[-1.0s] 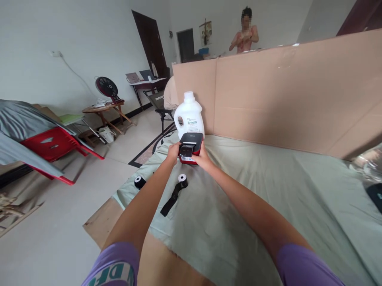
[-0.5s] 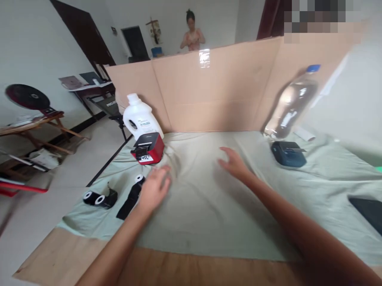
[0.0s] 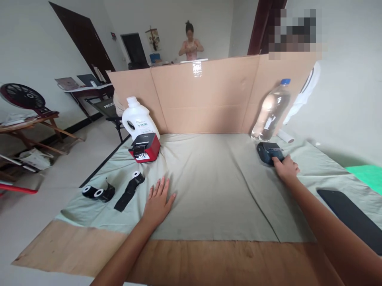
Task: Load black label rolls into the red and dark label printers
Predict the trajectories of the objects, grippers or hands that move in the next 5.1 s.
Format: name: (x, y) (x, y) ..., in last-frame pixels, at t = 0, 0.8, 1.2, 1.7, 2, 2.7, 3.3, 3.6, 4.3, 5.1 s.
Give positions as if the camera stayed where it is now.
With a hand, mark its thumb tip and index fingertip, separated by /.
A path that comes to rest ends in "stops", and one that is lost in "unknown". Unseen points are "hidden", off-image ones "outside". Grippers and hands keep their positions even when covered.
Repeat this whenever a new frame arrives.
small dark label printer: (250, 154) (217, 157) (209, 159) (206, 163) (207, 165) (210, 165) (210, 162) (209, 162) (208, 163) (209, 165)
left hand: (173, 193)/(169, 179) (170, 192)/(161, 181) (171, 192)/(162, 181) (185, 171)/(186, 164) (166, 169)/(165, 162) (157, 183)/(153, 174) (68, 219)/(63, 232) unknown

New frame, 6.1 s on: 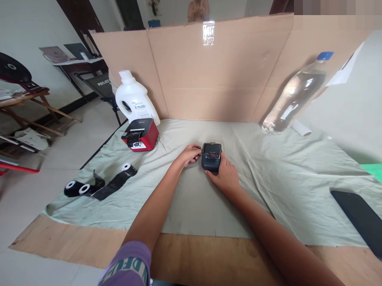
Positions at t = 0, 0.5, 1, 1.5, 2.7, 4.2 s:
small dark label printer: (211, 156) (211, 156) (211, 157) (211, 156) (209, 155) (200, 156)
thin black label roll: hidden hidden hidden hidden (213, 151) (134, 158)
right hand: (208, 170)/(222, 152) (208, 169)/(222, 152) (208, 170)/(222, 152) (219, 166)/(220, 148) (215, 144)/(213, 141) (139, 157)/(141, 151)

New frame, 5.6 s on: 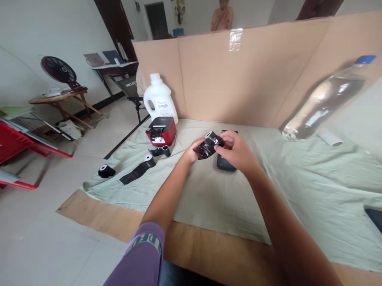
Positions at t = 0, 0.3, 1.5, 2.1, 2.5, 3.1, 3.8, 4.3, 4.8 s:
small dark label printer: (226, 159) (226, 159) (228, 154) (227, 153) (227, 155) (227, 160) (227, 160) (228, 159) (309, 154)
black label roll with short tail: (210, 144) (222, 144) (225, 155) (225, 157) (228, 161) (229, 165) hidden hidden hidden
left hand: (209, 136)/(211, 140) (222, 132)/(222, 134) (232, 170)/(215, 150) (232, 168)/(216, 152) (233, 169)/(222, 152) (230, 168)/(227, 156) (215, 166)/(221, 153) (230, 172)/(230, 154) (314, 169)/(319, 151)
right hand: (215, 149)/(217, 142) (226, 149)/(225, 141) (232, 149)/(227, 147) (231, 150)/(230, 147) (231, 149)/(237, 141) (229, 148)/(227, 145) (229, 151)/(229, 145) (239, 151)/(232, 146) (329, 147)/(322, 142)

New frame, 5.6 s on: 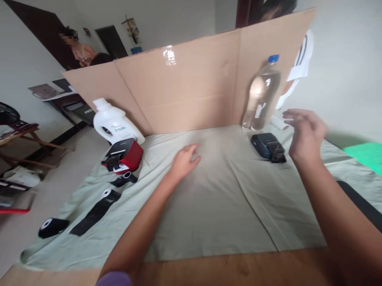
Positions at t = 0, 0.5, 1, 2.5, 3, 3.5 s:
red and black label printer: (124, 156) (126, 155) (137, 147) (196, 161) stops
left hand: (198, 156)/(200, 145) (110, 157)/(110, 158) (122, 149)/(126, 147) (183, 175)/(181, 165) (178, 160)/(175, 171) (185, 175)/(181, 168)

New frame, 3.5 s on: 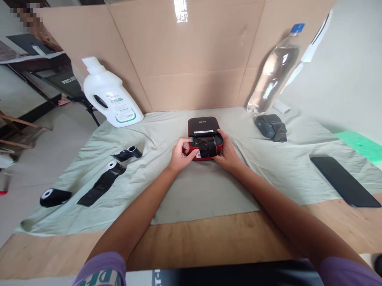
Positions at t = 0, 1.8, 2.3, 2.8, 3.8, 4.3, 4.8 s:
red and black label printer: (205, 139) (198, 140) (189, 136) (187, 136) (200, 137) (206, 138) (205, 136)
black label roll with long tail: (115, 168) (115, 168) (115, 168) (115, 168) (151, 142) (199, 121) (193, 125)
black label roll with glossy tail: hidden (199, 134) (76, 164) (73, 181) (90, 169) stops
right hand: (210, 154)/(217, 130) (176, 120)/(182, 126) (78, 162)/(74, 159) (52, 179)/(47, 185) (149, 149)/(148, 139) (201, 120)/(201, 116) (197, 127)/(192, 122)

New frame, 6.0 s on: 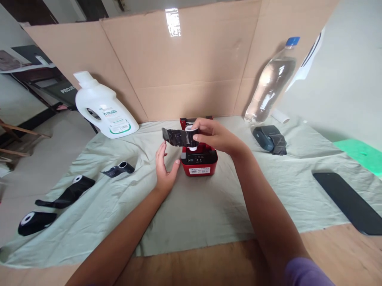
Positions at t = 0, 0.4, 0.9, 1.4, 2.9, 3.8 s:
black label roll with long tail: (190, 137) (184, 148) (186, 149) (185, 148) (196, 157) hidden
left hand: (178, 160)/(165, 143) (173, 158)/(162, 142) (175, 158)/(164, 142) (174, 159)/(169, 140) (191, 163)/(196, 161) (190, 165)/(186, 147)
right hand: (195, 138)/(194, 135) (193, 151)/(186, 146) (193, 153)/(176, 137) (189, 148)/(176, 136) (208, 128)/(205, 120) (212, 146)/(209, 133)

